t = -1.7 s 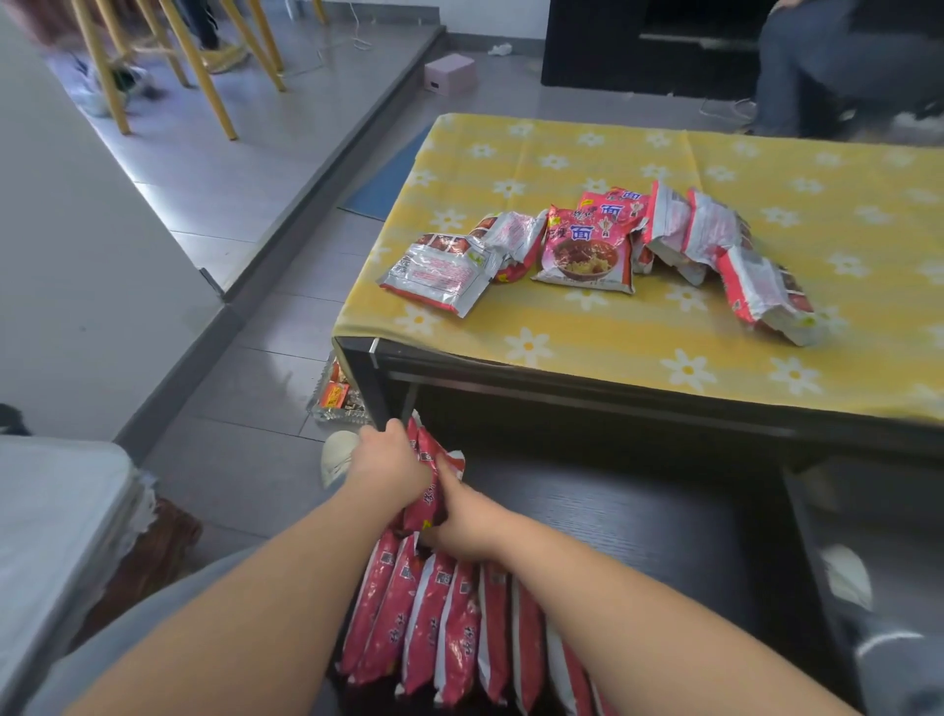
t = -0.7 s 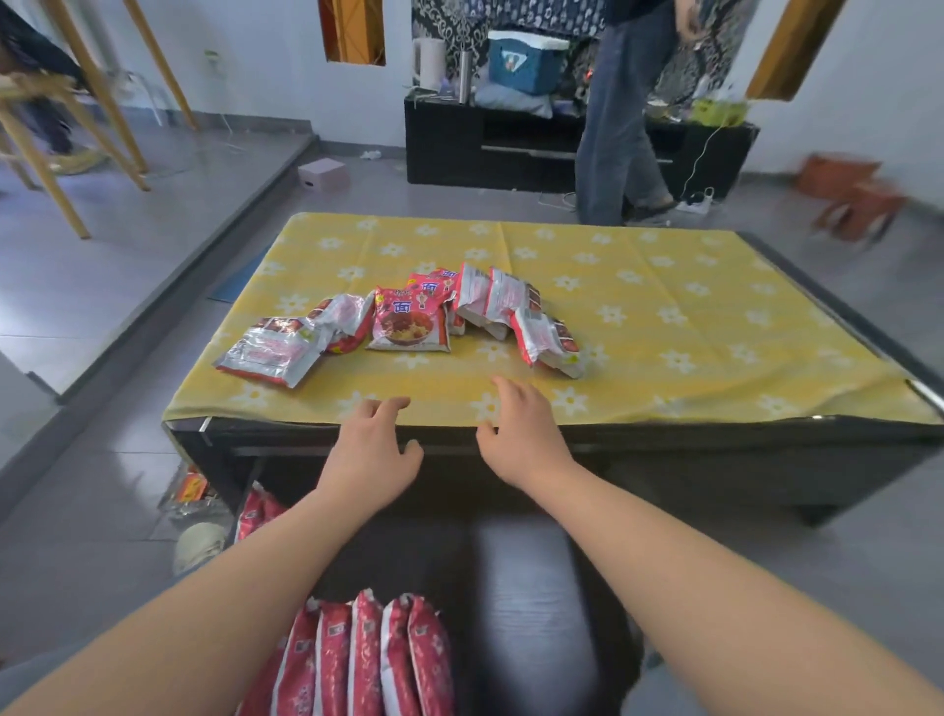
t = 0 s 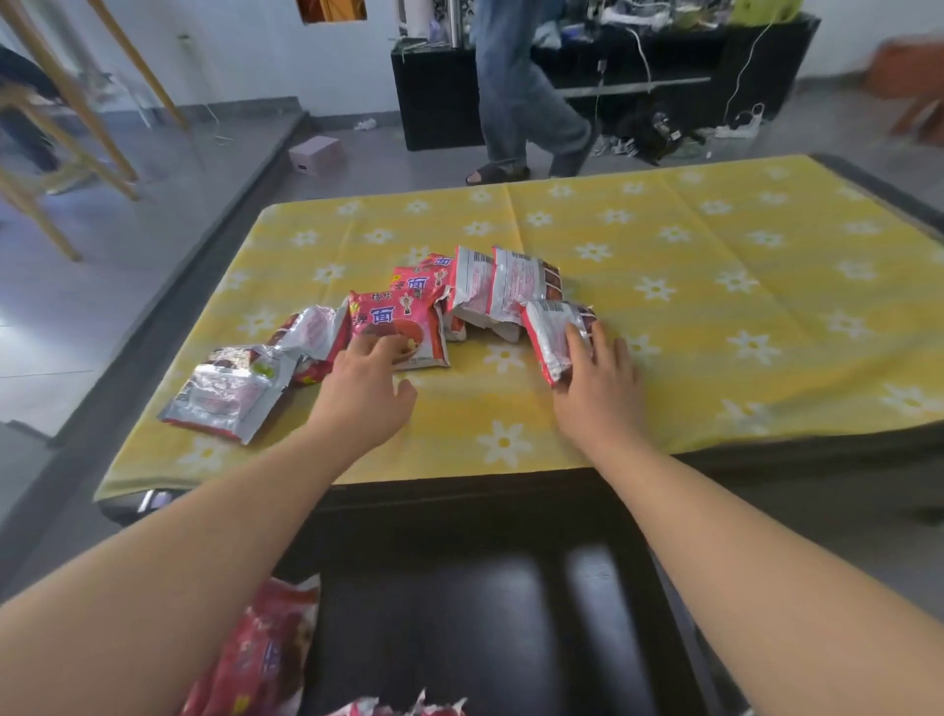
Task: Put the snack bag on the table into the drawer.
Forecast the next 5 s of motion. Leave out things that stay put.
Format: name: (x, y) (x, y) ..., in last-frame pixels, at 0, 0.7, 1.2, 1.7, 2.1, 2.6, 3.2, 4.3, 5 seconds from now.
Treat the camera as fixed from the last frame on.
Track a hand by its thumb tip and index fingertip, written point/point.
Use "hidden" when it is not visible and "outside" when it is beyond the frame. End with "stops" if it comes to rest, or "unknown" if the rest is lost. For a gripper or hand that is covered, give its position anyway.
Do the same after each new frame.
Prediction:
pink noodle packet: (398, 328) (402, 337) (396, 380) (305, 518) (289, 599) (285, 584) (298, 638) stops
pink noodle packet: (561, 337) (582, 320) (523, 370) (364, 620) (326, 671) (316, 605) (318, 633) (325, 643) (325, 643)
left hand: (405, 382)/(399, 337) (397, 349)/(379, 315) (412, 370)/(378, 359) (312, 509)/(342, 537) (318, 690)/(331, 586) (307, 580)/(306, 568) (281, 600)/(269, 622) (282, 556)/(280, 494) (270, 413)/(237, 359)
right hand: (561, 377)/(576, 324) (597, 341)/(585, 335) (569, 350)/(536, 355) (368, 497)/(394, 527) (294, 518)/(354, 575) (319, 620)/(335, 550) (298, 636)/(311, 577) (343, 583)/(335, 508) (336, 368)/(358, 339)

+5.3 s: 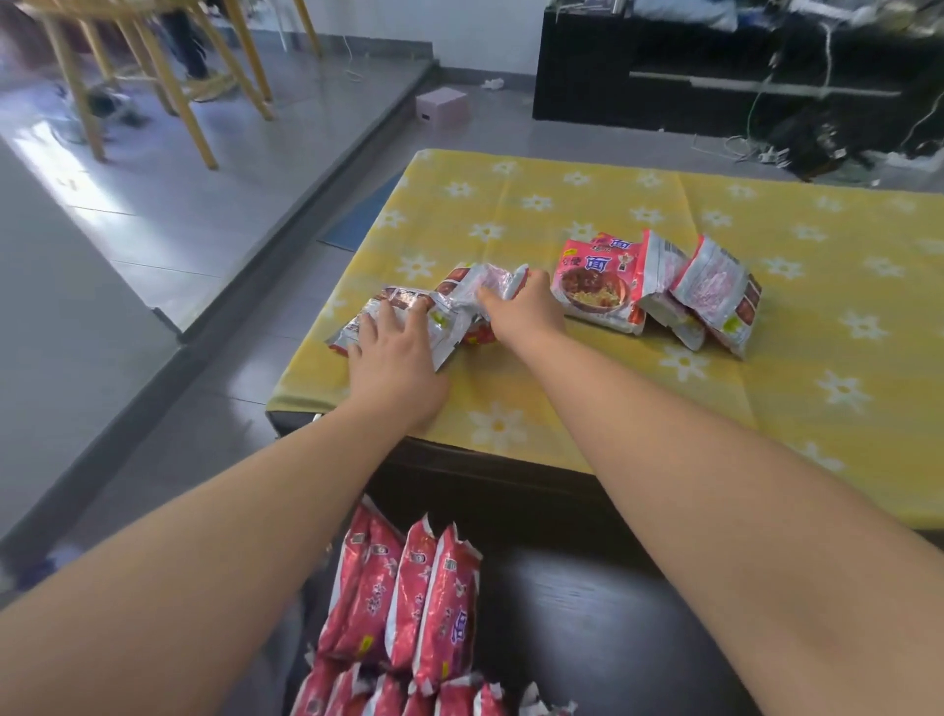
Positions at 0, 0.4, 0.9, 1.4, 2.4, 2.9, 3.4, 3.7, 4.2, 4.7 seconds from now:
pink noodle packet: (398, 328) (425, 315) (462, 392) (491, 522) (518, 507) (502, 487) (529, 473) (537, 538) (532, 552) (511, 607)
pink noodle packet: (487, 297) (480, 296) (520, 398) (530, 459) (633, 523) (607, 496) (627, 524) (618, 516) (615, 527) (546, 565)
left hand: (434, 370)/(417, 297) (379, 335)/(383, 284) (437, 367)/(470, 346) (484, 391)/(560, 428) (488, 469)/(532, 459) (503, 489)/(510, 454) (527, 480)/(517, 435) (513, 434)/(589, 485) (531, 476)/(543, 472) (551, 559)/(524, 538)
right hand: (479, 283)/(526, 276) (489, 287)/(491, 291) (513, 306)/(516, 323) (514, 389)/(505, 356) (630, 426)/(564, 472) (626, 501)/(668, 440) (631, 508)/(583, 502) (621, 504)/(618, 460) (611, 511)/(636, 443) (538, 571)/(575, 495)

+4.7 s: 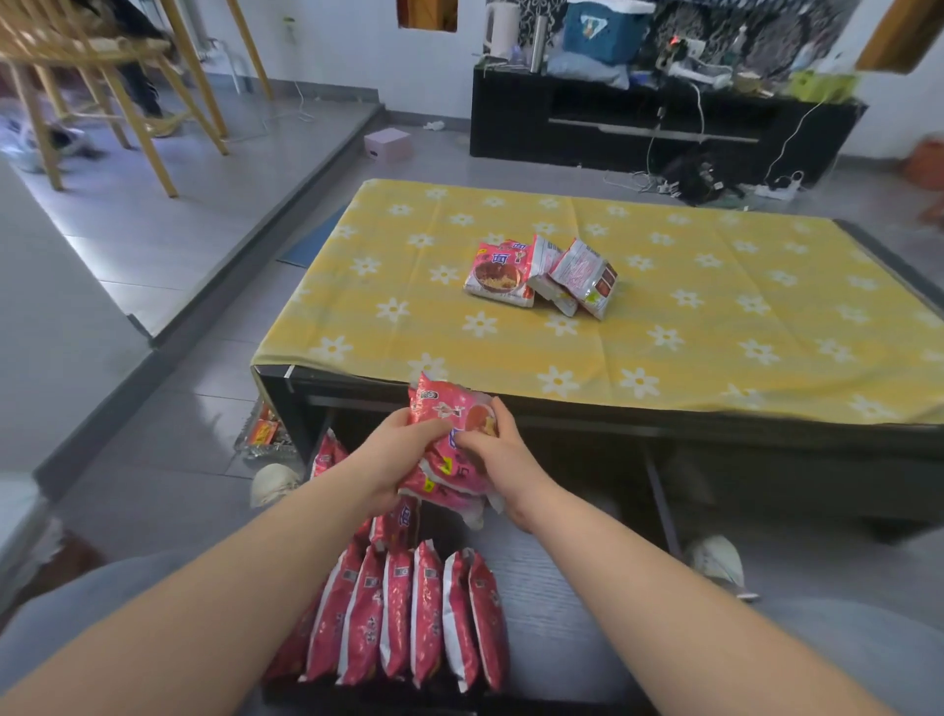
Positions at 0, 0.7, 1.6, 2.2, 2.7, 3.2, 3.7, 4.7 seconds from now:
pink noodle packet: (437, 472) (430, 488) (415, 502) (417, 491) (414, 488) (414, 499) (407, 506) (408, 493)
pink noodle packet: (456, 433) (449, 483) (438, 508) (440, 504) (441, 494) (441, 503) (433, 512) (428, 509)
left hand: (457, 424)/(444, 425) (433, 427)/(460, 457) (414, 469)/(418, 423) (423, 505)/(445, 488) (417, 498)/(435, 477) (414, 478)/(410, 444) (414, 484)/(389, 435) (496, 404)/(493, 349)
right hand: (449, 433)/(479, 399) (437, 450)/(465, 443) (413, 475)/(447, 469) (441, 511)/(442, 487) (430, 528)/(430, 529) (446, 493)/(447, 469) (410, 539)/(436, 461) (527, 388)/(542, 339)

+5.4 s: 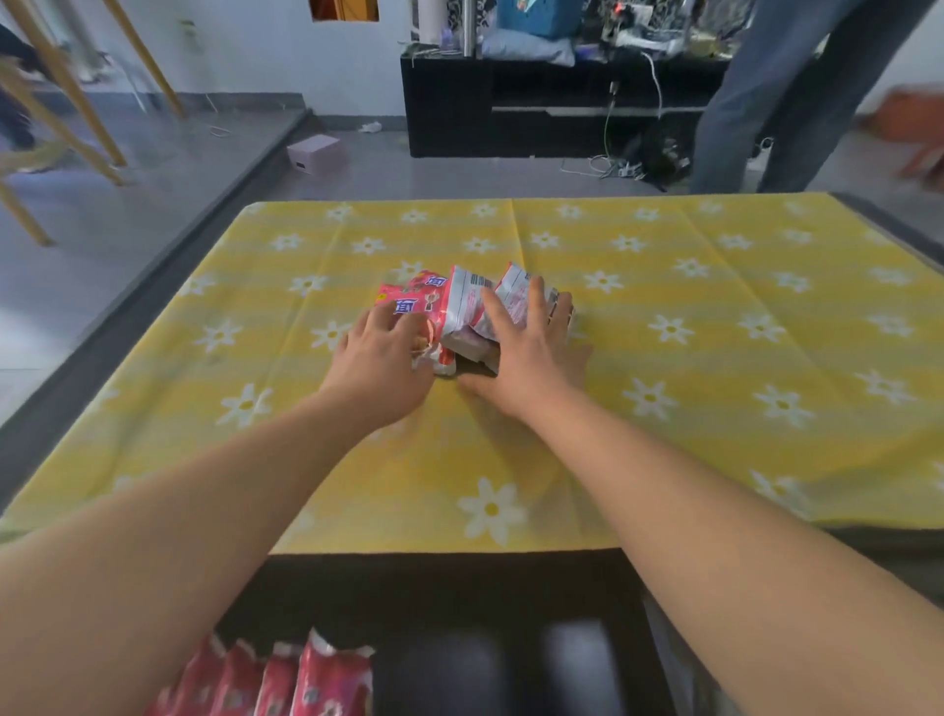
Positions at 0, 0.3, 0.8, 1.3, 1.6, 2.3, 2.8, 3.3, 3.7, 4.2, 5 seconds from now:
pink noodle packet: (468, 313) (472, 309) (454, 366) (469, 469) (410, 643) (222, 713) outside outside outside outside outside
pink noodle packet: (528, 303) (532, 308) (514, 357) (504, 433) (505, 558) (436, 678) outside outside outside (383, 681) (388, 697)
pink noodle packet: (413, 320) (422, 334) (412, 404) (383, 425) (381, 442) stops
pink noodle packet: (429, 285) (435, 294) (410, 346) (404, 377) stops
left hand: (424, 365)/(423, 318) (451, 343)/(448, 277) (443, 405)/(419, 356) (435, 514)/(452, 383) (411, 648)/(405, 576) (157, 686)/(221, 715) outside outside outside outside/(275, 640) outside/(231, 646)
right hand: (455, 377)/(487, 288) (480, 354)/(486, 302) (469, 420)/(479, 361) (487, 509)/(486, 450) (458, 634)/(464, 590) outside/(438, 678) outside outside/(385, 681) outside/(371, 693) (329, 707)/(398, 642) outside/(384, 639)

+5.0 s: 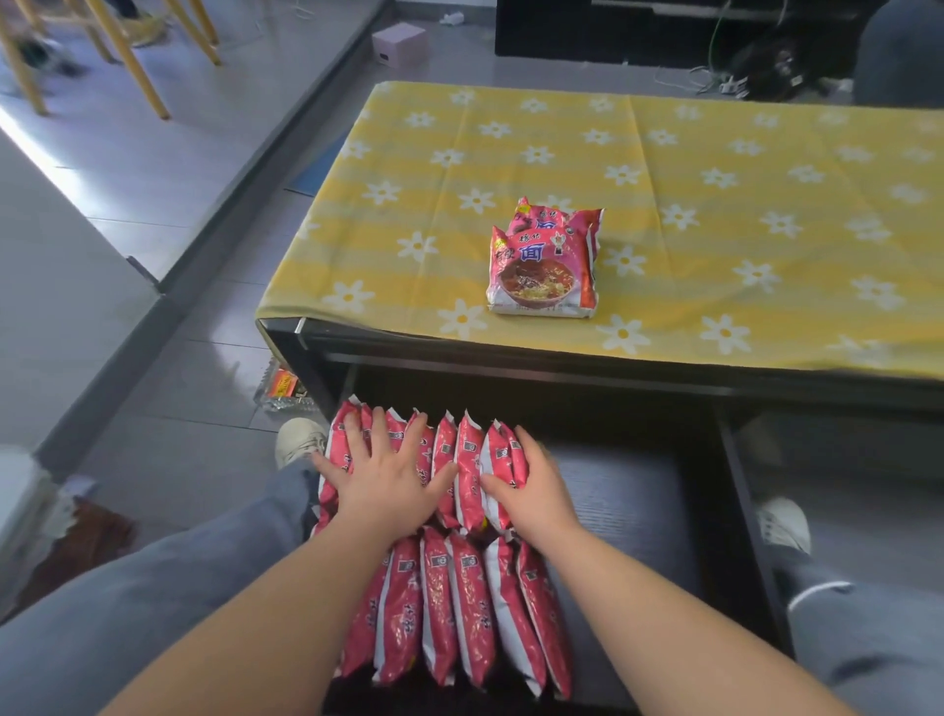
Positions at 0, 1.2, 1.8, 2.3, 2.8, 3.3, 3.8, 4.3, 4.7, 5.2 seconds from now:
pink noodle packet: (515, 465) (535, 478) (532, 476) (539, 484) stops
pink noodle packet: (541, 273) (541, 273) (541, 273) (541, 273) (547, 273) (542, 293) (562, 386) (601, 522) (628, 574) (598, 659)
pink noodle packet: (559, 227) (559, 227) (559, 227) (559, 227) (562, 225) (539, 221) (520, 283) (543, 392) (491, 426) (502, 439)
left hand: (454, 456)/(416, 407) (493, 491)/(459, 427) (484, 472)/(433, 412) (507, 384)/(476, 323) (546, 259)/(495, 208) (543, 226)/(478, 220) (536, 303)/(531, 291) (562, 396)/(552, 396) (495, 422)/(475, 429) (512, 460)/(488, 431)
right hand: (480, 472)/(518, 424) (519, 497)/(549, 492) (477, 509)/(526, 453) (559, 385)/(587, 339) (601, 220)/(614, 202) (552, 252)/(582, 203) (546, 313)/(595, 264) (566, 411)/(548, 428) (602, 533)/(592, 500) (527, 552)/(555, 500)

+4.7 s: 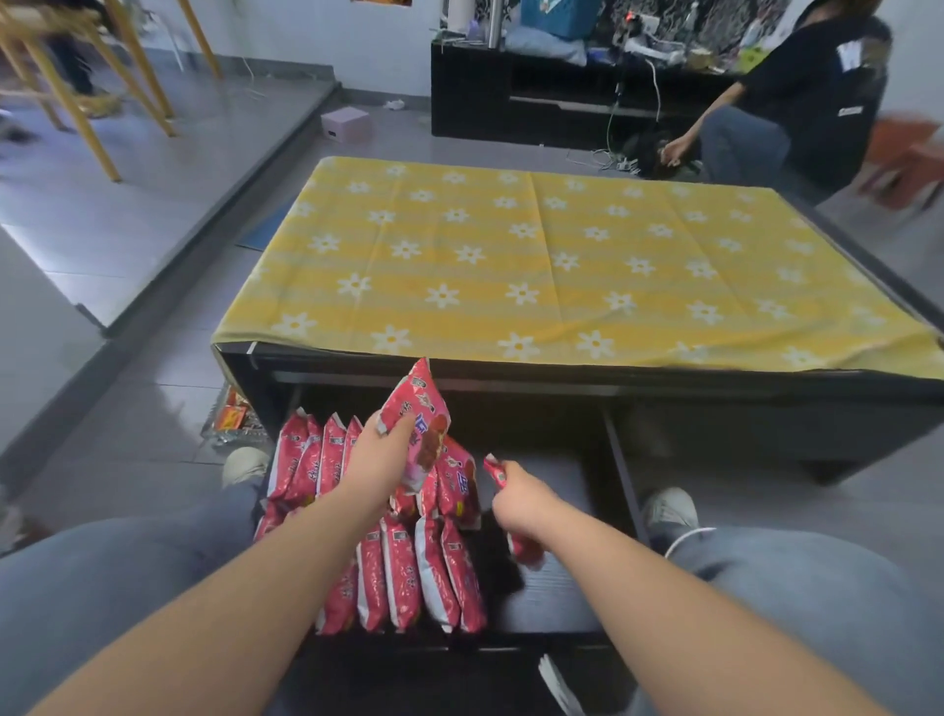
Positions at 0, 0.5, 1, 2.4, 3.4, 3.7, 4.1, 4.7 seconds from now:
pink noodle packet: (513, 512) (487, 570) stops
pink noodle packet: (415, 421) (424, 431) (479, 433) (472, 476) (478, 477) (476, 480) (480, 487) (473, 481)
left hand: (413, 409)/(401, 423) (429, 440)/(412, 424) (454, 480)/(474, 436) (403, 463)/(371, 419) (461, 485)/(438, 456) (465, 468)/(448, 429) (488, 484)/(478, 459) (392, 478)/(370, 449)
right hand: (503, 496)/(499, 477) (444, 516)/(471, 483) (458, 441)/(478, 407) (428, 490)/(485, 461) (439, 500)/(495, 473) (436, 506)/(490, 474) (437, 523)/(484, 478) (428, 515)/(479, 470)

